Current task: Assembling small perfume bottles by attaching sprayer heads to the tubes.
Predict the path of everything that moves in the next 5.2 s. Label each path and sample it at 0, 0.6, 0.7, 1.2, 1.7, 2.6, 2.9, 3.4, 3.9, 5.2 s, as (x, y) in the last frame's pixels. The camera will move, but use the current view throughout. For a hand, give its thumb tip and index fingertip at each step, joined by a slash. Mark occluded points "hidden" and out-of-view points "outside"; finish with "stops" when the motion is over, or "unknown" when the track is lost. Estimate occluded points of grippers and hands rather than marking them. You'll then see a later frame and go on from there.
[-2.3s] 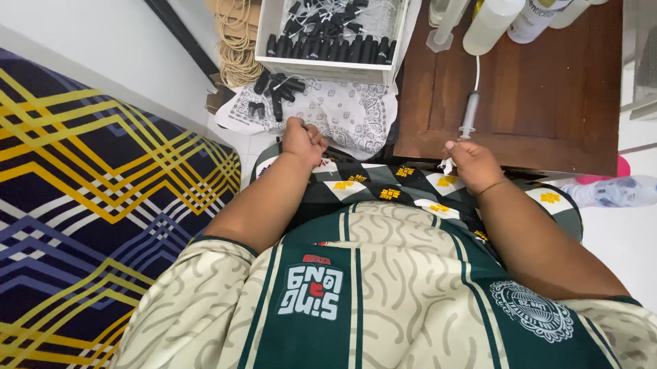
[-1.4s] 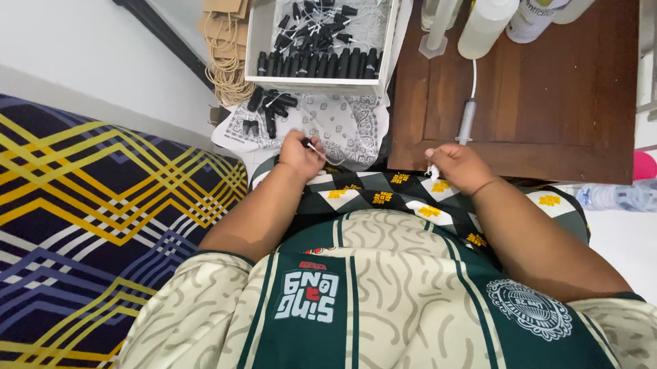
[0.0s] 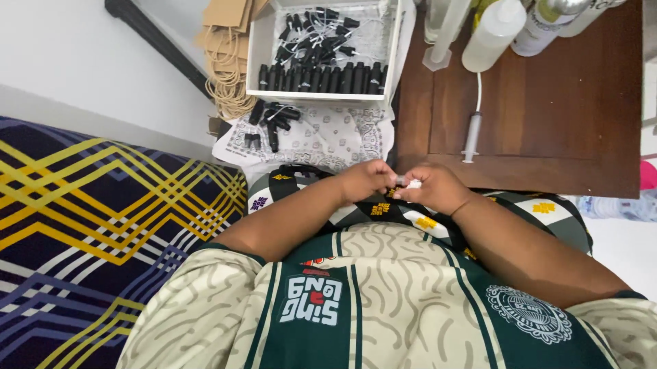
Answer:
crumpled white tissue: (414, 184) (411, 189) (407, 198) (398, 186) (413, 188) (417, 201) (413, 197) (409, 218) (482, 169) (498, 153)
black sprayer head with dip tube: (396, 181) (324, 48) hidden hidden hidden hidden hidden hidden hidden hidden
black sprayer head with dip tube: hidden hidden hidden hidden (261, 136) (343, 135) (395, 190) (355, 167) (312, 143) (267, 132)
small clear plastic cap: hidden hidden hidden hidden hidden hidden (398, 200) hidden hidden (489, 155)
left hand: (396, 179)/(394, 177) (327, 51)/(321, 51) (319, 35)/(302, 21) (254, 142)/(253, 133) (268, 140)/(258, 134) (341, 138)/(348, 128) (394, 185)/(391, 181) (397, 199)/(391, 189) (310, 149)/(315, 155) (250, 118)/(271, 131)
right hand: (396, 196)/(404, 185) (395, 193)/(404, 199) (395, 187)/(405, 195) (399, 177)/(395, 176) (415, 178)/(412, 178) (414, 189)/(413, 184) (393, 201)/(399, 201) (397, 196)/(400, 202) (475, 146)/(484, 154) (511, 135)/(511, 158)

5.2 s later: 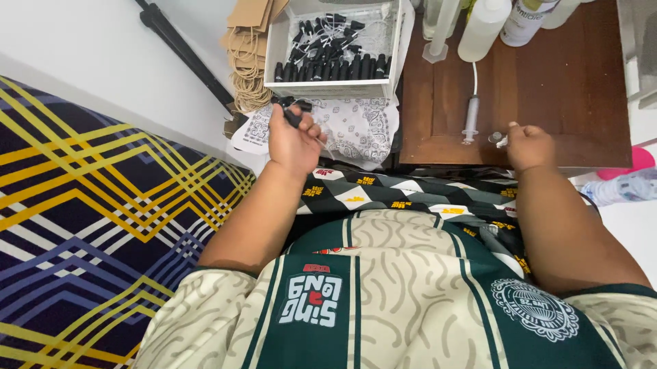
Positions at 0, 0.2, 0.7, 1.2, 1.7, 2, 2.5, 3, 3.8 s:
crumpled white tissue: (502, 142) (500, 143) (497, 141) (472, 135) (411, 170) (408, 174) (412, 176) (406, 159) (408, 177)
black sprayer head with dip tube: (292, 117) (285, 124) (287, 128) (328, 131) (394, 163) (398, 161) (369, 134) (392, 160) (391, 181)
left hand: (276, 105)/(296, 116) (281, 118)/(286, 122) (282, 120)/(290, 126) (323, 122)/(332, 126) (400, 169)/(400, 158) (404, 166)/(403, 154) (375, 137)/(375, 129) (389, 154)/(384, 155) (384, 176)/(383, 176)
right hand: (513, 125)/(515, 146) (511, 124)/(514, 148) (508, 122)/(505, 140) (478, 143)/(472, 126) (409, 174)/(404, 165) (414, 179)/(410, 183) (414, 184)/(415, 181) (409, 167)/(409, 156) (414, 180)/(416, 174)

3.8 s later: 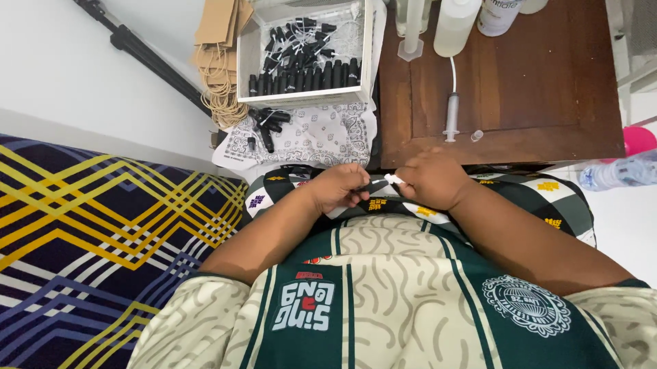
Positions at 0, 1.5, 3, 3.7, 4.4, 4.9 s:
crumpled white tissue: (393, 180) (405, 59) (472, 135) (512, 163) (480, 153) (453, 144)
black sprayer head with dip tube: (376, 186) (362, 71) hidden hidden hidden hidden
black sprayer head with dip tube: hidden hidden (256, 142) (276, 143) (328, 152) (340, 153)
left hand: (369, 180)/(368, 180) (337, 157)/(337, 158) (258, 152)/(255, 139) (278, 147)/(279, 144) (327, 156)/(332, 148) (341, 158)/(344, 148)
right hand: (399, 183)/(401, 176) (403, 65)/(402, 73) (478, 141)/(478, 151) (515, 171)/(515, 159) (551, 230)/(556, 238) (455, 139)/(444, 141)

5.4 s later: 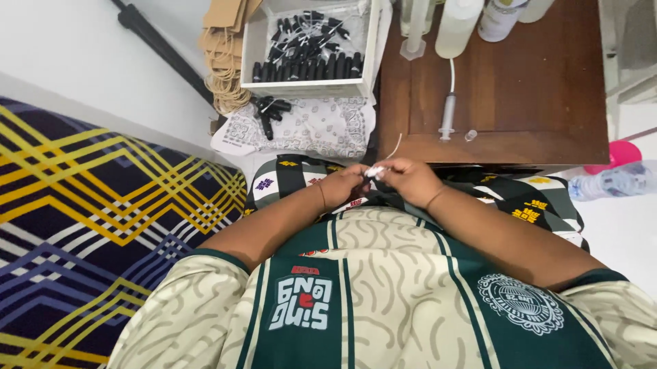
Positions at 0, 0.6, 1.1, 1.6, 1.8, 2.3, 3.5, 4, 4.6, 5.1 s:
crumpled white tissue: (375, 172) (400, 157) (415, 143) (398, 159) (399, 169) (458, 127) hidden hidden hidden hidden
black sprayer head with dip tube: (364, 177) (382, 184) (380, 184) (379, 170) (381, 181) (368, 151) (398, 172) (388, 169) (349, 124) (335, 118)
small clear plastic cap: hidden hidden hidden hidden hidden hidden (403, 177) (404, 174) (437, 157) (461, 146)
left hand: (364, 178)/(374, 173) (383, 179)/(390, 181) (385, 180)/(391, 183) (381, 170)/(389, 171) (385, 181)/(391, 183) (366, 142)/(376, 139) (405, 158)/(400, 175) (384, 169)/(381, 166) (345, 123)/(342, 125) (327, 113)/(328, 104)
right hand: (379, 173)/(375, 164) (404, 161)/(403, 155) (420, 147)/(421, 139) (399, 164)/(399, 158) (399, 165)/(397, 163) (461, 120)/(460, 118) (398, 182)/(407, 185) (395, 176)/(414, 180) (465, 142)/(478, 151) (468, 140)/(490, 153)

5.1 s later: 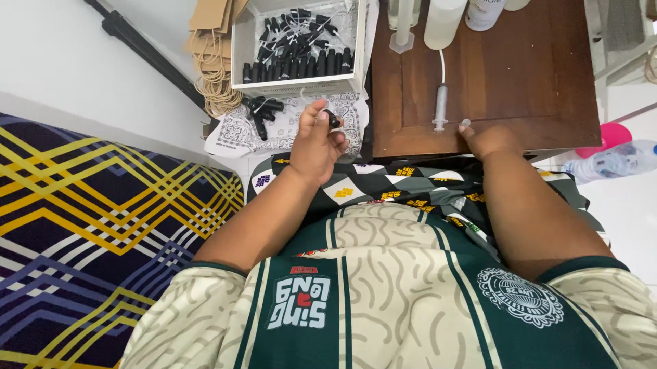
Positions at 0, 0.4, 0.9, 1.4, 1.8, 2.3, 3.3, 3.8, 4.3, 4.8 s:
crumpled white tissue: hidden hidden hidden hidden hidden hidden (432, 157) (431, 161) (412, 169) (406, 171)
black sprayer head with dip tube: (332, 120) (330, 124) (336, 131) (336, 131) (334, 127) (308, 59) hidden hidden hidden hidden
small clear plastic cap: (457, 139) (473, 130) (474, 129) (474, 129) (473, 134) (473, 140) (414, 148) (399, 170) (401, 171) (396, 172)
left hand: (323, 115)/(323, 106) (323, 125)/(337, 114) (333, 134)/(345, 126) (330, 132)/(344, 125) (330, 128)/(343, 124) (308, 63)/(314, 58) (397, 138)/(396, 135) (396, 173)/(399, 167) (397, 173)/(397, 165) (394, 173)/(393, 164)
right hand: (464, 133)/(486, 145) (478, 113)/(489, 129) (490, 107)/(487, 117) (490, 114)/(484, 116) (476, 131)/(479, 133) (467, 150)/(478, 151) (414, 155)/(416, 145) (416, 155)/(418, 158) (409, 173)/(409, 160) (403, 173)/(402, 163)

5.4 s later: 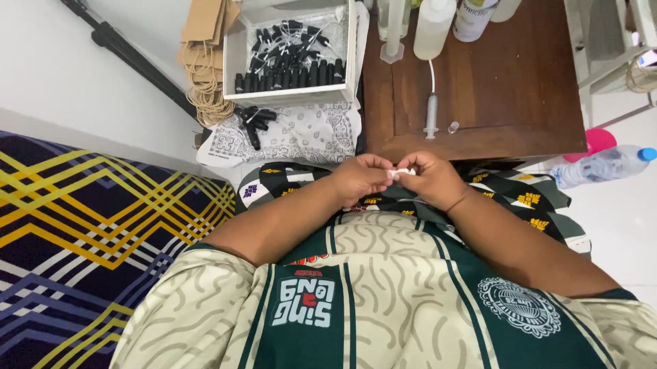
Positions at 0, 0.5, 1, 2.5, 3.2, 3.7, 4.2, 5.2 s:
crumpled white tissue: (401, 172) (397, 166) (399, 164) (404, 170) (426, 136) (435, 140) (418, 135) (423, 149)
small clear plastic cap: (453, 127) (453, 127) (453, 127) (453, 127) hidden hidden (419, 140) hidden
small clear plastic cap: (392, 174) (389, 168) (389, 163) (396, 170) (356, 117) hidden hidden hidden
left hand: (390, 176)/(390, 167) (391, 172)/(389, 161) (389, 162)/(388, 156) (395, 171)/(393, 157) (358, 125)/(358, 107) (319, 52)/(305, 46) (401, 154)/(399, 138) (322, 61)/(317, 61)
right hand: (395, 177)/(398, 166) (400, 169)/(400, 156) (397, 172)/(396, 156) (402, 174)/(404, 172) (436, 145)/(439, 139) (439, 146)/(441, 148) (426, 143)/(428, 140) (429, 152)/(433, 141)

